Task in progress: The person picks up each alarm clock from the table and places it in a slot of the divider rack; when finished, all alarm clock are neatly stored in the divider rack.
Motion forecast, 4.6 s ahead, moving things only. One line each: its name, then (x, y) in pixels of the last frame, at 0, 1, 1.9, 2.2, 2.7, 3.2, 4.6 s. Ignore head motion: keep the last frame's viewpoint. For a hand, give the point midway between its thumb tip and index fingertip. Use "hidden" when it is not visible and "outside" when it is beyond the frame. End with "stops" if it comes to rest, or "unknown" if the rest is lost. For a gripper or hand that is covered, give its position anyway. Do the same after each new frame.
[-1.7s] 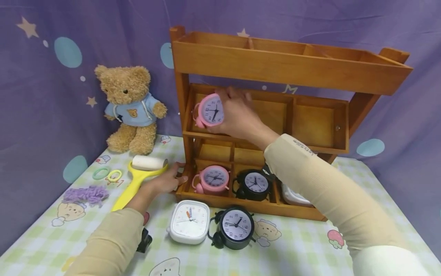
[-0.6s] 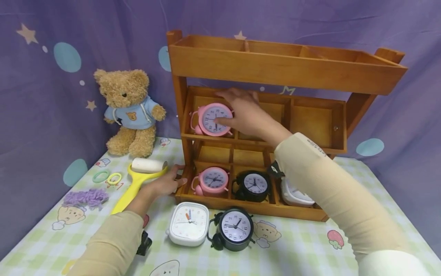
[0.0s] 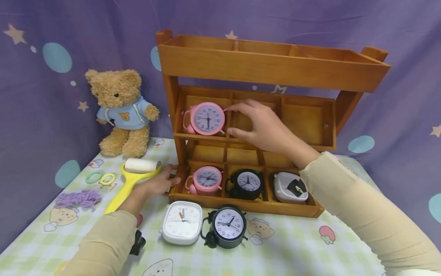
black twin-bell alarm clock: (228, 226) (228, 226) (228, 226) (228, 226) (228, 226) (243, 217) (268, 119)
right hand: (222, 121) (242, 185) (229, 220) (225, 224) (222, 225) (238, 217) (262, 119)

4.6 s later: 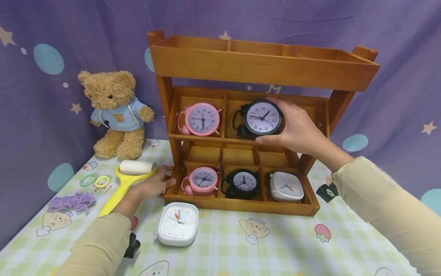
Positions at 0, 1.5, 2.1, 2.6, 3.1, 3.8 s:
black twin-bell alarm clock: (262, 119) (254, 123) stops
right hand: (256, 119) (246, 113) (243, 135) (220, 176) (195, 206) (183, 222)

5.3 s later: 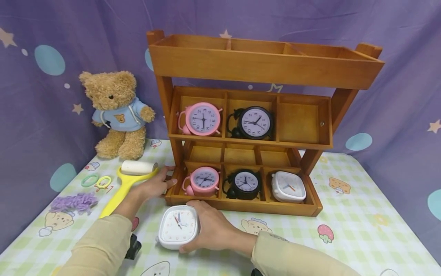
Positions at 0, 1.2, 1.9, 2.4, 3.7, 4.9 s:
white square alarm clock: (178, 226) (236, 213) (278, 196) (299, 161) (303, 122) (299, 125)
right hand: (178, 227) (235, 212) (276, 197) (298, 163) (301, 123) (299, 124)

